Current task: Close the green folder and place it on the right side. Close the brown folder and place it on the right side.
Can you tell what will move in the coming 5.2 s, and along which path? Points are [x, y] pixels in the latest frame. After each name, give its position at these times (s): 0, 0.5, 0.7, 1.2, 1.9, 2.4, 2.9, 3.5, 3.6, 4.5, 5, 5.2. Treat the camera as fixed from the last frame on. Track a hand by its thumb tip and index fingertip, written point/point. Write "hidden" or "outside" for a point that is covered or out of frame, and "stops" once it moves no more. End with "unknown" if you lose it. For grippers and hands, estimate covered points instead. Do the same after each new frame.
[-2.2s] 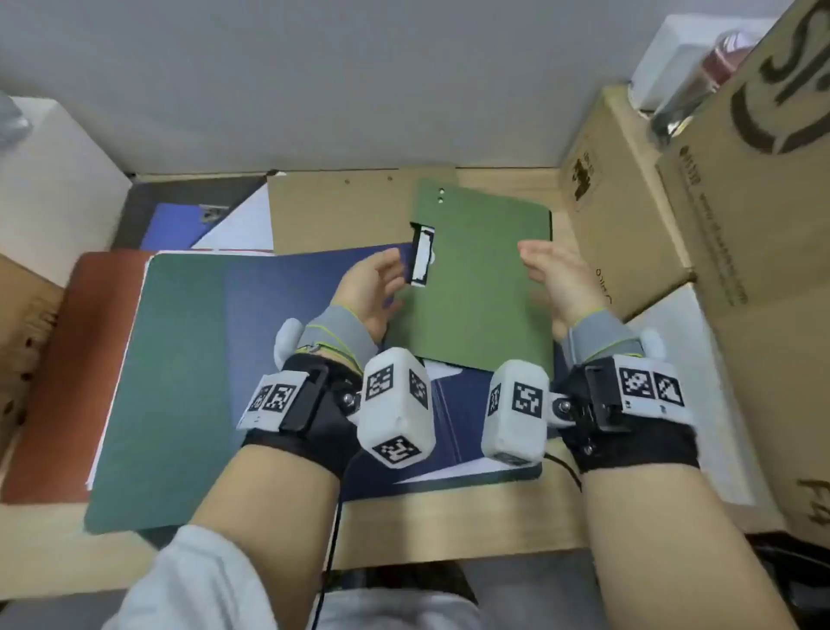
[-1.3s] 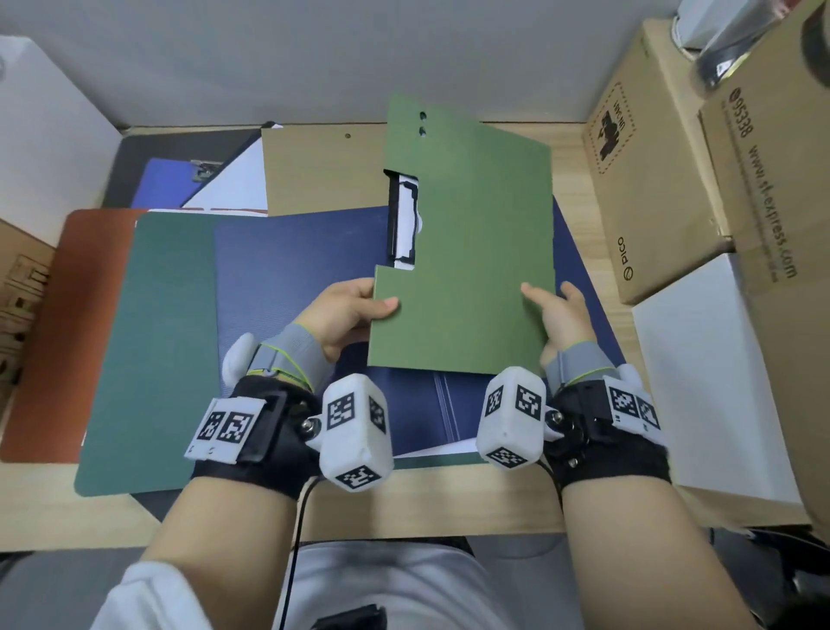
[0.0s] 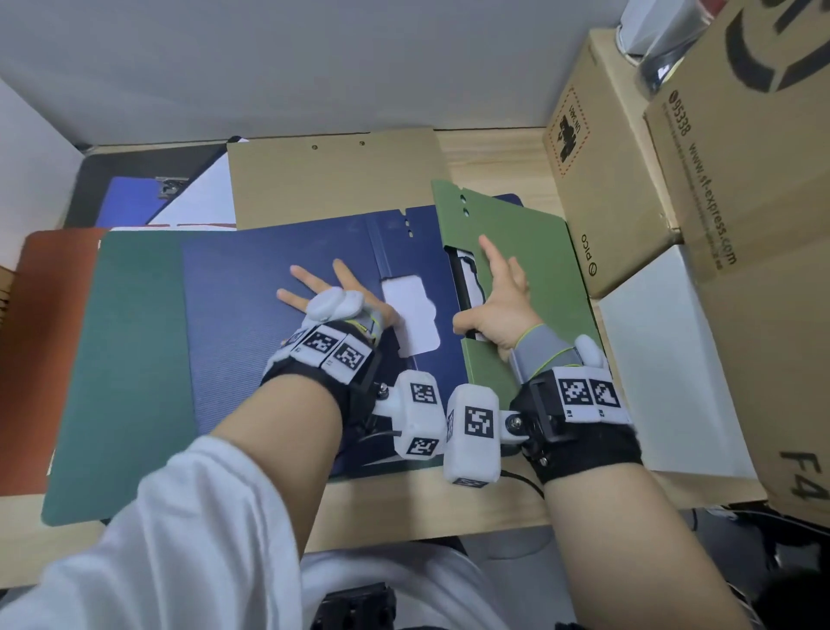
light green folder: [521, 288] [510, 262] [421, 221] [284, 236] [355, 250] [492, 349] [502, 351] [506, 331] stops
navy blue folder: [351, 321] [345, 310] [324, 266] [254, 237] [252, 255] [464, 500] [452, 493] stops
tan brown folder: [337, 175] [337, 175] [337, 175] [337, 175] [337, 175] [337, 175] [337, 175] [337, 175] [243, 152] outside [243, 46] [345, 214]
right hand: [460, 332]/[475, 235] [450, 308]/[465, 216] [404, 283]/[411, 185] [312, 176]/[294, 160] [461, 246]/[457, 254] [552, 328]/[561, 325] [508, 289]/[515, 274] [339, 272]/[357, 235] [329, 283]/[350, 238] [334, 204]/[308, 163] [459, 102]/[482, 97] [499, 191]/[517, 182]

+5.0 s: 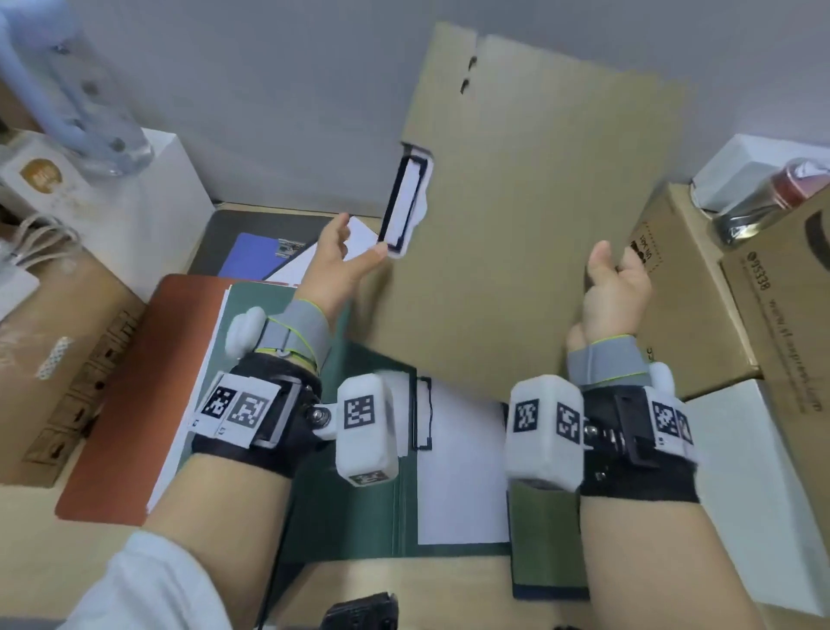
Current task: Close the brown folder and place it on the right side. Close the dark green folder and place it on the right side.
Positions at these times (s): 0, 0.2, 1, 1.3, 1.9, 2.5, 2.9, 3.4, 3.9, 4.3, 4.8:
tan brown folder: [512, 221] [531, 334] [614, 460] [594, 457] stops
dark green folder: [344, 422] [344, 422] [344, 422] [344, 422] [338, 412] [306, 421] [377, 403] [419, 358] [370, 388] [349, 388] [493, 372]
left hand: [381, 243]/[348, 214] [442, 314]/[446, 296] [514, 432]/[527, 432] [394, 358]/[385, 338] [263, 363]/[219, 345] [324, 255]/[326, 284] [332, 323]/[341, 343] [366, 341]/[383, 379] [308, 349]/[289, 359] [293, 355]/[278, 361] [428, 341]/[424, 338]
right hand: [592, 243]/[603, 237] [605, 311]/[618, 304] [576, 416]/[577, 399] [480, 368]/[472, 354] [360, 385]/[361, 366] [246, 324]/[261, 277] [376, 306]/[381, 242] [468, 274]/[456, 224] [446, 382]/[438, 357] [456, 381]/[463, 387] [555, 380]/[557, 367]

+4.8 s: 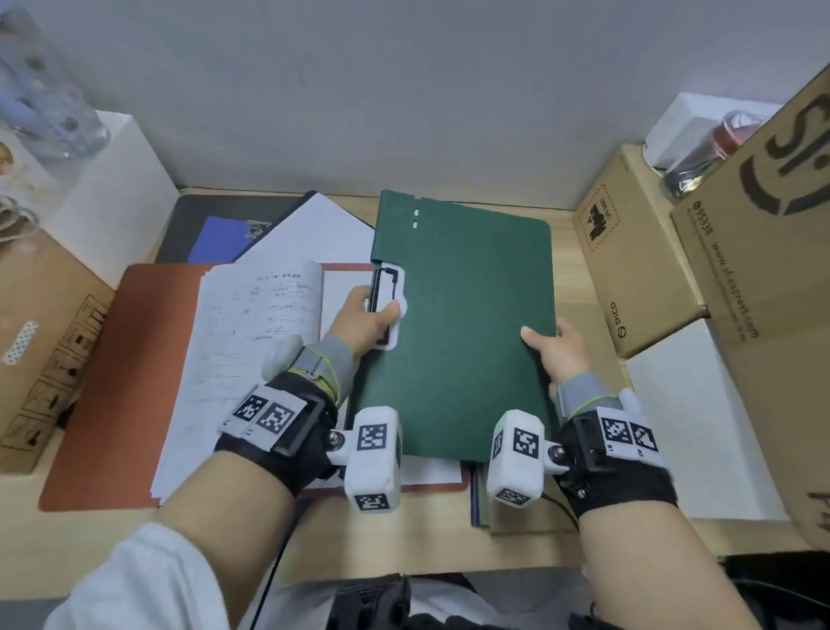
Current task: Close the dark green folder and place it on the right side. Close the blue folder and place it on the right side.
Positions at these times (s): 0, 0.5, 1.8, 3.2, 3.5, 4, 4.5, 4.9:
dark green folder: [460, 327] [554, 404] [567, 393] [567, 393] [567, 393] [567, 393] [567, 393] hidden
reddish brown folder: [246, 383] [246, 383] [295, 375] [364, 337] [427, 338] [541, 403] [558, 398] [558, 390]
left hand: [397, 303]/[393, 301] [487, 386]/[495, 381] [137, 371]/[84, 394] [333, 303]/[317, 294] [339, 295]/[339, 290] [480, 346]/[472, 347] [514, 371]/[508, 394] [352, 335]/[357, 327]
right hand: [520, 333]/[523, 322] [559, 385]/[564, 369] [415, 345]/[437, 324] [431, 317]/[419, 300] [508, 306]/[494, 296] [574, 369]/[598, 360] [542, 366]/[553, 351] [446, 326]/[441, 310]

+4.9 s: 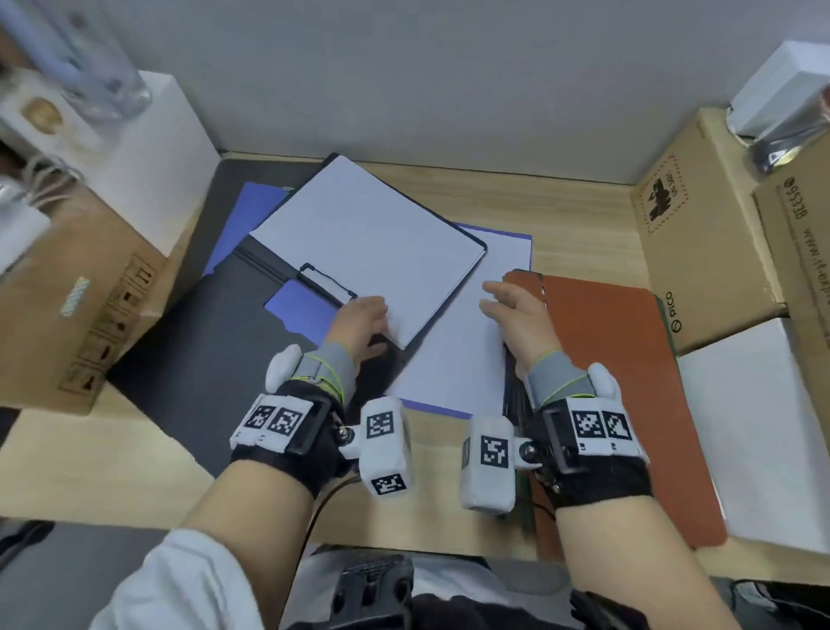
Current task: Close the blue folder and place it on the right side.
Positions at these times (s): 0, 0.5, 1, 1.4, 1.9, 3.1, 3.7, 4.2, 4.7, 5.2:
navy folder with black lining: [298, 305] [314, 307] [321, 291] [360, 224] [369, 262] [409, 320] [422, 321] [437, 216] [457, 280] [430, 298]
bright blue folder: [370, 305] [370, 305] [370, 305] [370, 305] [370, 305] [305, 280] [282, 271] [312, 313] [389, 370] [389, 370]
left hand: [386, 310]/[391, 302] [217, 383]/[161, 400] [129, 266]/[144, 259] [301, 288]/[300, 290] [326, 297]/[325, 281] [225, 285]/[198, 286] [133, 233]/[95, 210] [287, 211]/[314, 189] [331, 241]/[365, 285] [374, 288]/[360, 291]
right hand: [484, 308]/[480, 290] [384, 345]/[379, 329] [389, 395]/[351, 334] [365, 324]/[362, 323] [408, 318]/[404, 374] [456, 332]/[461, 325] [468, 340]/[483, 340] [479, 273]/[461, 257] [521, 280]/[523, 266] [474, 311]/[489, 300]

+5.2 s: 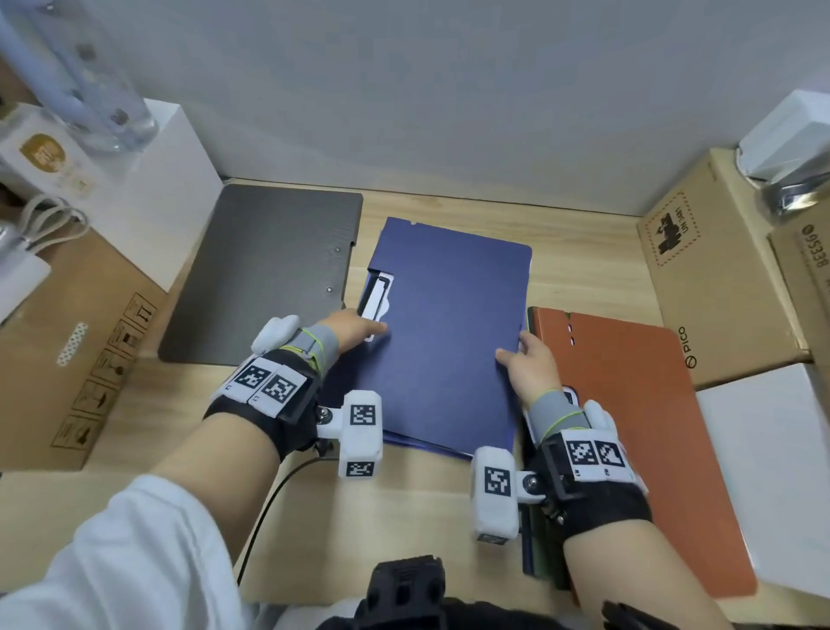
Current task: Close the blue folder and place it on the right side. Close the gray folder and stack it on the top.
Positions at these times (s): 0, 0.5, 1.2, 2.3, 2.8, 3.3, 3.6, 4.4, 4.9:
navy folder with black lining: [441, 335] [436, 336] [490, 306] [643, 447] [644, 438] stops
bright blue folder: [421, 439] [426, 446] [460, 511] [548, 382] stops
dark gray folder: [266, 273] [266, 273] [266, 273] [266, 273] [266, 273] [258, 264] [328, 158] [591, 366] [628, 458]
left hand: [385, 327]/[368, 328] [377, 331]/[364, 327] [432, 324]/[445, 291] [511, 381]/[494, 389] [354, 342]/[309, 304] [340, 281]/[286, 291] [305, 253]/[326, 176] [510, 357]/[510, 360] [600, 466]/[554, 431]
right hand: [489, 349]/[501, 336] [481, 337]/[505, 330] [541, 298]/[574, 278] [612, 372]/[610, 347] [457, 339]/[449, 318] [438, 347]/[430, 331] [421, 339]/[418, 324] [659, 376]/[677, 358] [682, 447]/[692, 450]

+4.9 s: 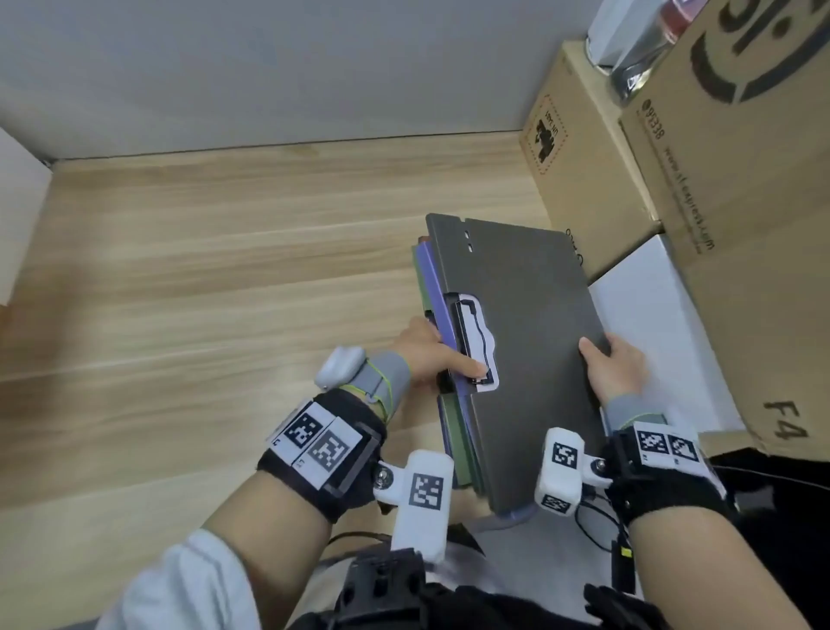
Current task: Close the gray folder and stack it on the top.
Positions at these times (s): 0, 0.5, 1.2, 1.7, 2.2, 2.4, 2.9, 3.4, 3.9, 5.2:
navy blue folder: hidden hidden hidden hidden [342, 26] [400, 30] outside [430, 83] [430, 39] hidden
tan brown folder: hidden hidden hidden hidden [307, 47] [392, 52] [406, 37] [428, 110] [423, 58] hidden
dark green folder: hidden hidden hidden hidden [294, 63] [380, 60] [395, 51] [425, 126] [412, 66] hidden
reddish brown folder: hidden [418, 234] [415, 230] [384, 221] [274, 86] [398, 79] [414, 70] [442, 149] [429, 84] hidden
navy folder with black lining: [447, 344] hidden hidden hidden hidden [401, 113] [409, 101] [443, 198] [429, 107] hidden
bright blue folder: [434, 305] [433, 301] [428, 301] [381, 291] [228, 106] [397, 95] [409, 77] [434, 171] [426, 92] hidden
dark gray folder: [519, 357] [524, 344] [525, 349] [489, 330] [409, 209] [406, 230] [420, 212] [440, 257] [431, 215] [480, 180]
left hand: [493, 371]/[451, 351] [481, 325]/[480, 341] [484, 329]/[474, 342] [425, 349]/[431, 337] [324, 319]/[324, 304] [323, 321]/[314, 259] [339, 308]/[317, 257] [345, 355]/[334, 311] [345, 310]/[333, 283] [465, 172]/[441, 196]
right hand: [577, 339]/[591, 340] [566, 328]/[581, 339] [577, 327]/[574, 336] [558, 290]/[554, 306] [493, 219]/[515, 183] [467, 243]/[508, 189] [477, 221]/[532, 157] [466, 286]/[495, 233] [460, 267]/[492, 229] [493, 191]/[490, 171]

